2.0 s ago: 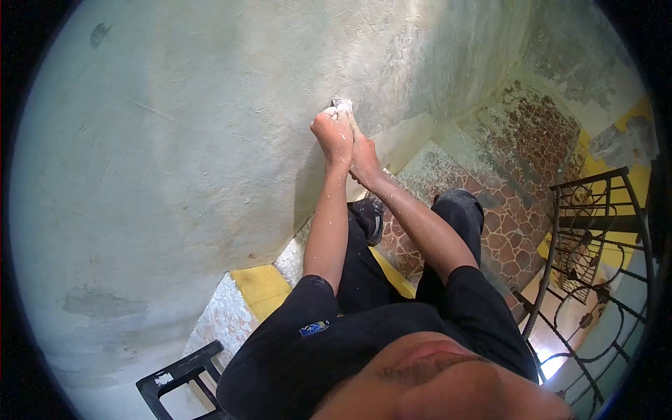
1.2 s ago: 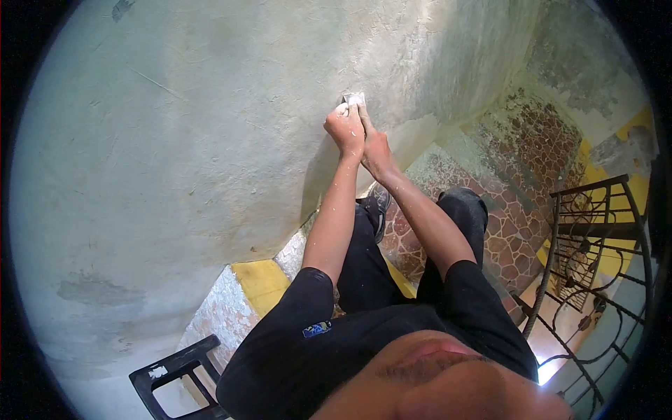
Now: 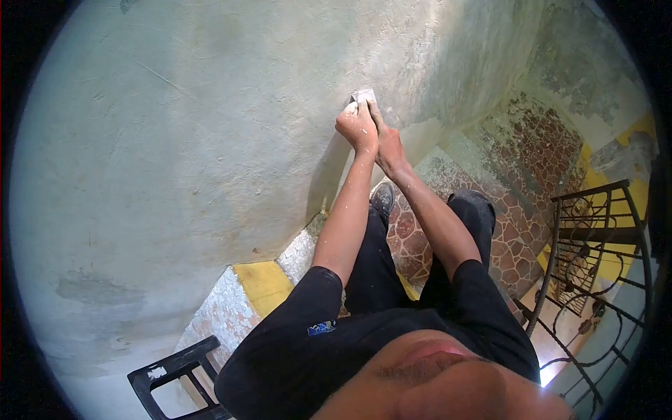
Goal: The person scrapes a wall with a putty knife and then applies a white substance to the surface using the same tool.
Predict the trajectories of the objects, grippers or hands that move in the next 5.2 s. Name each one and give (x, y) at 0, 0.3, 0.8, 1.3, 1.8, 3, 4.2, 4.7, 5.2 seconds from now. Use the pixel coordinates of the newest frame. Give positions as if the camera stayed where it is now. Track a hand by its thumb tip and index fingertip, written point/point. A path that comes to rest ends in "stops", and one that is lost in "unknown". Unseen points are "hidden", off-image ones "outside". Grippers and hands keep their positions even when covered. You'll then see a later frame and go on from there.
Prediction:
putty knife with yellow handle: (369, 110) (369, 108) (374, 107) (371, 103) (372, 98) (391, 95) (379, 105) (376, 104) (356, 82)
left hand: (361, 99)/(363, 109) (361, 99)/(363, 108) (362, 96)/(367, 99) (361, 89)/(362, 101) (362, 88)/(366, 96) (378, 83)/(379, 97) (356, 98)/(365, 103) (354, 95)/(363, 105) (338, 79)/(350, 96)
right hand: (364, 137)/(374, 100) (364, 133)/(373, 99) (374, 125)/(374, 96) (359, 127)/(375, 91) (369, 122)/(376, 88) (388, 114)/(392, 111) (391, 126)/(403, 129) (384, 123)/(398, 129) (356, 114)/(365, 123)

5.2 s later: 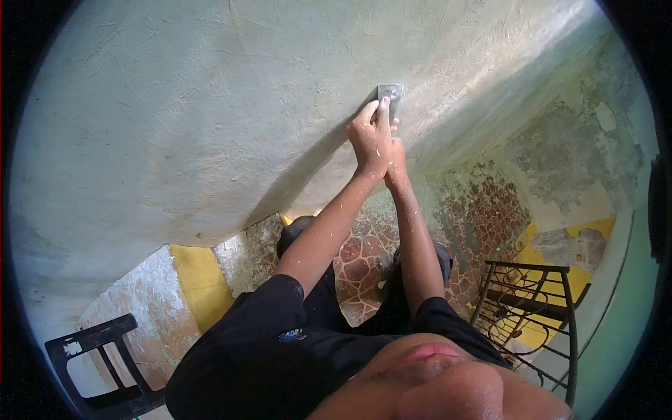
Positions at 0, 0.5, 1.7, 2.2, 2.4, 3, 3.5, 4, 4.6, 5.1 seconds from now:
putty knife with yellow handle: (393, 108) (384, 133) (388, 150) (383, 150) (382, 147) (376, 152) (366, 148) (368, 138) (384, 143) (388, 117)
left hand: (386, 100)/(387, 121) (382, 133)/(381, 134) (367, 139)/(369, 142) (363, 136)/(360, 143) (363, 136)/(363, 142) (363, 138)/(367, 141) (362, 137)/(365, 140) (361, 126)/(365, 142) (377, 130)/(382, 141) (384, 103)/(387, 123)
right hand: (371, 137)/(373, 148) (379, 166)/(391, 172) (389, 170)/(402, 174) (386, 169)/(394, 174) (385, 168)/(391, 172) (371, 175)/(380, 187) (347, 173)/(354, 186) (354, 161)/(360, 169) (382, 166)/(390, 173) (376, 142)/(381, 148)

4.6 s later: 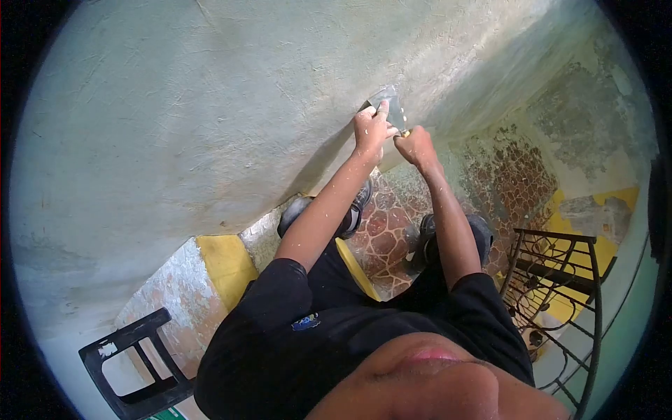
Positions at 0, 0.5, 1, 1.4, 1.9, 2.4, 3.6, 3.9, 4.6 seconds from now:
putty knife with yellow handle: (395, 113) (394, 86) (396, 115) (398, 112) (402, 107) (401, 109) (397, 105) (394, 98) (415, 97)
left hand: (385, 101)/(392, 111) (386, 73)/(393, 92) (382, 98)/(396, 103) (382, 96)/(398, 98) (392, 92)/(403, 97) (384, 96)/(391, 97) (383, 89)/(390, 99) (390, 83)/(395, 96) (413, 92)/(409, 101)
right hand: (396, 136)/(405, 143) (386, 113)/(393, 118) (394, 139)/(399, 149) (397, 138)/(405, 146) (405, 125)/(407, 149) (407, 121)/(414, 150) (398, 117)/(404, 147) (390, 114)/(383, 139) (419, 110)/(409, 140)

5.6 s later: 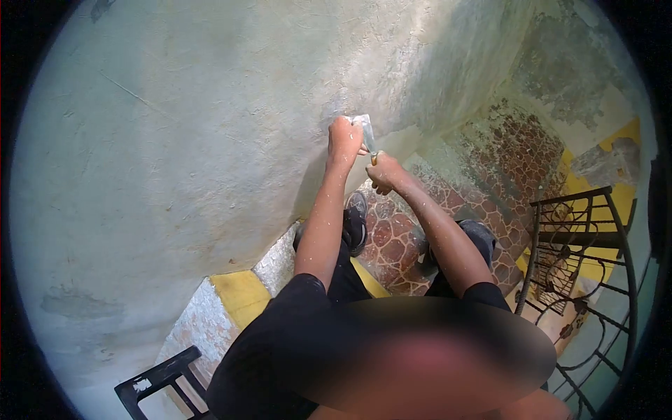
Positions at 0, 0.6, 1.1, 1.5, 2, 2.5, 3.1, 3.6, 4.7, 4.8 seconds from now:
putty knife with yellow handle: (369, 139) (347, 126) (346, 122) (350, 118) (350, 116) (355, 119) (357, 119) (357, 111) (353, 105) (354, 104)
left hand: (361, 123)/(360, 133) (349, 123)/(343, 132) (347, 123)/(344, 127) (351, 119)/(348, 125) (350, 116)/(347, 124) (352, 113)/(353, 119) (352, 110)/(356, 117) (353, 103)/(352, 110) stops
right hand: (369, 170)/(375, 171) (338, 154)/(349, 128) (335, 150)/(351, 125) (338, 146)/(354, 125) (338, 148)/(355, 124) (349, 148)/(361, 114) (355, 148)/(361, 112) (346, 141)/(364, 107) (342, 138)/(360, 106) (341, 138)/(361, 108)

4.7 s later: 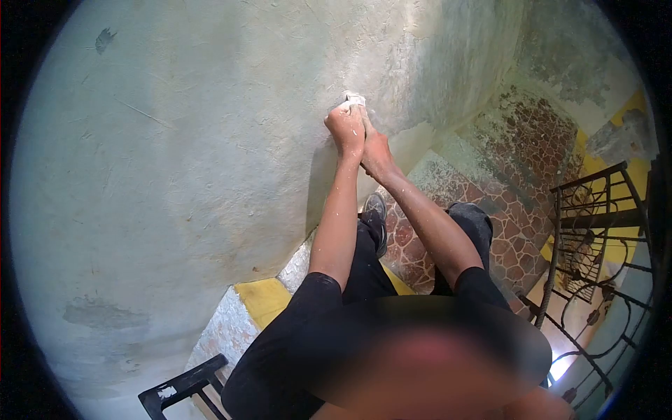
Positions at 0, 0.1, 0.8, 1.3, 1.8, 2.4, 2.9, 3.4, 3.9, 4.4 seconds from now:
putty knife with yellow handle: (357, 106) (358, 105) (367, 94) (345, 129) (353, 123) (358, 118) (360, 116) (374, 85) (363, 108) (348, 128)
left hand: (353, 103)/(353, 111) (353, 102)/(353, 110) (369, 94)/(366, 99) (350, 130)/(347, 134) (354, 123)/(352, 129) (358, 116)/(356, 122) (361, 112)/(358, 119) (374, 84)/(372, 90) (368, 104)/(363, 113) (341, 122)/(351, 125)
right hand: (350, 138)/(364, 107) (348, 138)/(364, 108) (357, 123)/(363, 120) (340, 149)/(346, 146) (345, 146)/(355, 133) (346, 141)/(357, 130) (351, 145)/(362, 132) (370, 103)/(369, 106) (359, 129)/(366, 116) (347, 152)/(354, 119)

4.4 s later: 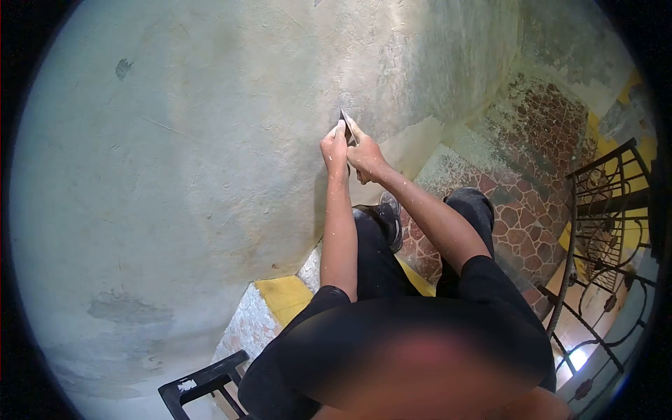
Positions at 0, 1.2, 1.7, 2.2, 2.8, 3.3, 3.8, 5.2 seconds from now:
putty knife with yellow handle: (346, 127) (349, 119) (369, 118) (381, 123) (388, 123) (388, 122) (384, 122) (370, 107)
left hand: (340, 122)/(350, 124) (332, 116)/(355, 121) (356, 114)/(373, 130) (370, 117)/(371, 119) (372, 117)/(375, 115) (371, 114)/(373, 114) (369, 110)/(371, 116) (364, 111)/(364, 114)
right hand: (346, 148)/(352, 118) (351, 131)/(359, 100) (367, 129)/(372, 132) (387, 135)/(392, 133) (393, 136)/(406, 143) (394, 140)/(404, 144) (392, 140)/(399, 147) (375, 125)/(384, 132)

